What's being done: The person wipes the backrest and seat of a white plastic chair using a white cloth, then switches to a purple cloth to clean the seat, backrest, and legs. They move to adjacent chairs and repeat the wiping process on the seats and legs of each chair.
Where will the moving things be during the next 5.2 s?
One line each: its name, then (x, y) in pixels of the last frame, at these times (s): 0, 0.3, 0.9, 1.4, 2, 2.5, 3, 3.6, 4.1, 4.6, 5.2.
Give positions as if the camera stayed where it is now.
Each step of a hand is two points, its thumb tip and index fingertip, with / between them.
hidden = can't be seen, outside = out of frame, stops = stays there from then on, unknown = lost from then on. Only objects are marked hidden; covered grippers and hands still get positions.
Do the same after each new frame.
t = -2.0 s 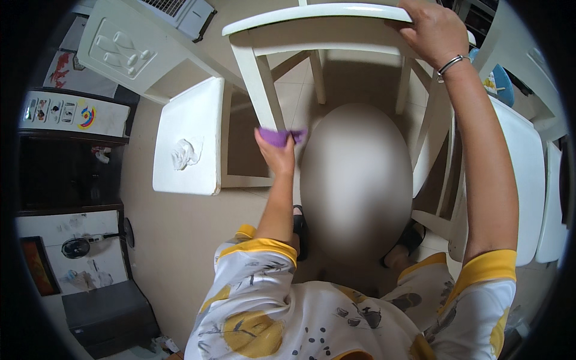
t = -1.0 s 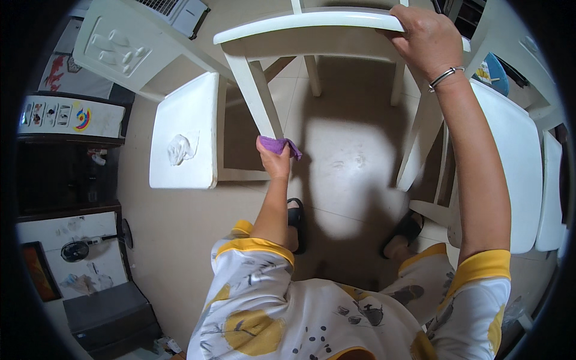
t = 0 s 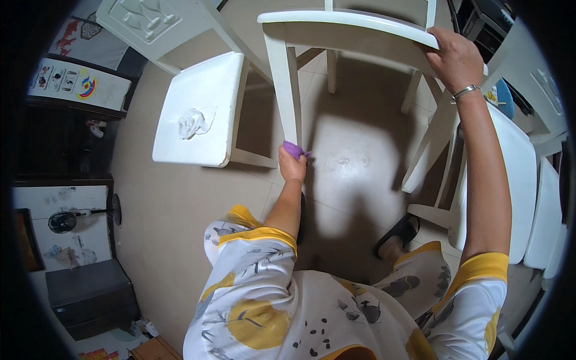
purple cloth: (294, 150) (267, 165) (292, 166) (294, 96) (277, 53) (307, 143) (276, 83) (273, 132) (271, 155) (270, 163) (273, 164)
white chair with wine glass carving: (364, 31) (368, 21) (368, 22) (375, 22) (389, 33) (389, 40) (370, 48) (366, 97) (366, 122) (361, 130) (358, 126)
left hand: (299, 157)/(284, 150) (272, 159)/(258, 155) (292, 164)/(285, 161) (303, 100)/(285, 92) (291, 57)/(275, 54) (302, 137)/(311, 142) (273, 79)/(289, 71) (246, 113)/(266, 107) (249, 139)/(268, 134) (254, 145)/(270, 141) (248, 141)/(262, 137)
right hand: (428, 43)/(432, 35) (429, 36)/(436, 30) (436, 44)/(439, 34) (443, 48)/(443, 35) (452, 70)/(456, 55) (449, 76)/(451, 60) (428, 97)/(432, 79) (402, 169)/(407, 140) (386, 196)/(392, 172) (384, 199)/(387, 180) (376, 219)/(388, 191)

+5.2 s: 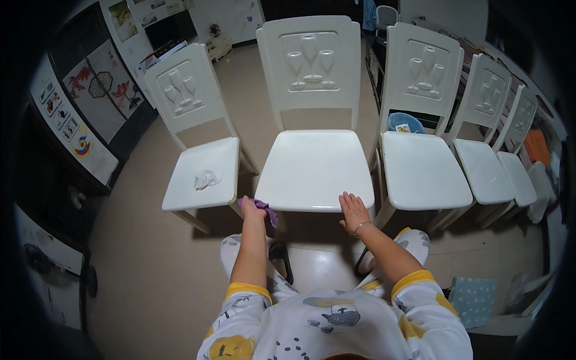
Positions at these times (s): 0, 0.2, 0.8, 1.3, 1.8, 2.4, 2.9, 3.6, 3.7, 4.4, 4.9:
purple cloth: (262, 211) (256, 200) (322, 178) (336, 186) (310, 191) (238, 193) (279, 176) (429, 166) (422, 159) (415, 165) (418, 167)
white cloth: (207, 179) (207, 179) (207, 179) (207, 179) (207, 179) (205, 182) (229, 186) (309, 184) (308, 184) (319, 142) (270, 173)
left hand: (245, 193)/(253, 193) (237, 185)/(246, 184) (296, 165)/(319, 159) (323, 177)/(324, 174) (295, 175)/(298, 178) (219, 184)/(216, 181) (235, 194)/(235, 189) (312, 198)/(312, 186) (313, 203)/(313, 190) (330, 150)/(326, 142) (283, 190)/(275, 176)
right hand: (342, 221)/(341, 196) (343, 225)/(343, 203) (353, 183)/(348, 177) (356, 181)/(350, 183) (311, 185)/(309, 180) (241, 182)/(239, 183) (290, 165)/(286, 167) (439, 164)/(432, 159) (434, 159)/(428, 155) (425, 164)/(420, 162) (429, 165)/(423, 164)

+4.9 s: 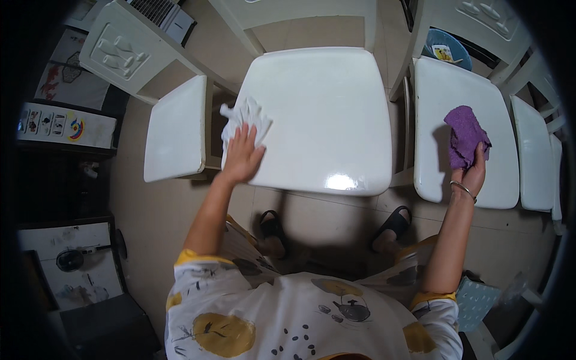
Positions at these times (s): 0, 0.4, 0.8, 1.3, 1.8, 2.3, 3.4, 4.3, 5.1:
purple cloth: (466, 136) (463, 131) (469, 137) (456, 126) (486, 169) (485, 168) (472, 179) (492, 185) (527, 160)
white cloth: (246, 123) (325, 117) (353, 57) (356, 129) (266, 150) (339, 139) (328, 148) (414, 143) (459, 126)
left hand: (264, 147)/(253, 125) (349, 154)/(340, 121) (377, 77)/(364, 56) (361, 173)/(358, 140) (292, 163)/(276, 140) (344, 178)/(345, 144) (325, 181)/(336, 162) (396, 141)/(396, 143) (460, 155)/(457, 138)
right hand: (483, 143)/(474, 133) (479, 138)/(471, 128) (482, 143)/(476, 133) (471, 133)/(466, 123) (500, 176)/(496, 165) (492, 174)/(500, 170) (469, 190)/(482, 179) (497, 188)/(498, 191) (529, 167)/(530, 165)

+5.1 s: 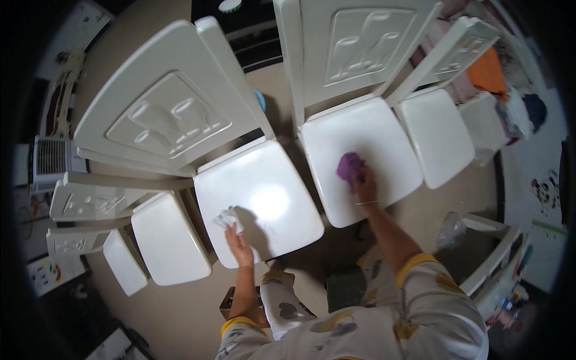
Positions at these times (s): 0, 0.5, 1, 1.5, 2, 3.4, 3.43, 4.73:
purple cloth: (350, 168) (372, 157) (365, 147) (358, 145) (358, 154) (275, 226) (277, 226) (256, 188)
white cloth: (229, 220) (263, 219) (261, 217) (269, 194) (284, 197) (361, 171) stops
left hand: (242, 234)/(237, 223) (281, 233)/(276, 222) (277, 230)/(273, 221) (293, 207)/(283, 194) (289, 207)/(287, 202) (264, 238)/(252, 232) (265, 238)/(253, 232) (256, 192)/(244, 182)
right hand: (353, 175)/(359, 169) (377, 163)/(385, 149) (369, 152)/(375, 139) (361, 153)/(368, 139) (365, 153)/(366, 146) (289, 225)/(272, 224) (293, 224)/(275, 225) (266, 191)/(257, 182)

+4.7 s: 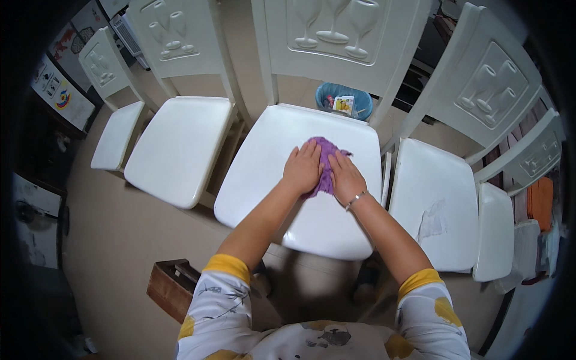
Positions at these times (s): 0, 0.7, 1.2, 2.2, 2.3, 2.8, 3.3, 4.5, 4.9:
purple cloth: (324, 162) (301, 120) (353, 124) (282, 133) (280, 113) (270, 119) (235, 200) (357, 143) (358, 126)
left hand: (322, 164)/(317, 147) (303, 113)/(294, 112) (347, 128)/(347, 126) (282, 153)/(282, 134) (280, 130)/(280, 116) (253, 135)/(254, 129) (234, 222)/(234, 215) (349, 159)/(352, 147) (357, 141)/(359, 131)
right hand: (332, 173)/(330, 156) (309, 116)/(305, 110) (355, 134)/(356, 132) (290, 166)/(287, 145) (285, 143)/(284, 124) (264, 143)/(260, 131) (250, 231)/(241, 214) (352, 166)/(359, 148) (362, 150)/(363, 133)

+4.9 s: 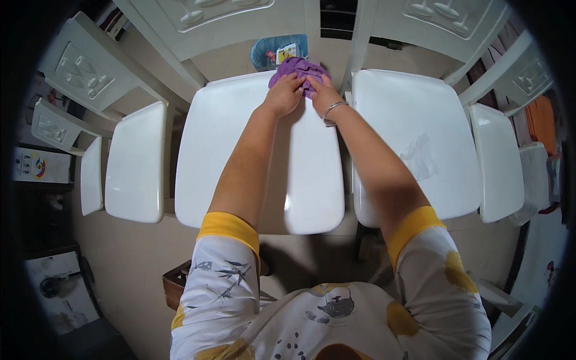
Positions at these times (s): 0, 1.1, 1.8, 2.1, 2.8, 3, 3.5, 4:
purple cloth: (299, 74) (282, 199) (298, 151) (229, 163) (263, 200) (270, 199) (270, 188) (274, 202)
left hand: (301, 91)/(302, 79) (263, 228)/(261, 209) (292, 176)/(288, 156) (220, 188)/(213, 173) (266, 230)/(258, 215) (267, 227)/(263, 211) (268, 214)/(256, 196) (264, 212)/(256, 209)
right hand: (311, 98)/(308, 79) (275, 230)/(271, 209) (309, 174)/(305, 151) (234, 182)/(226, 164) (290, 219)/(273, 206) (291, 227)/(280, 205) (287, 213)/(274, 188) (314, 211)/(301, 193)

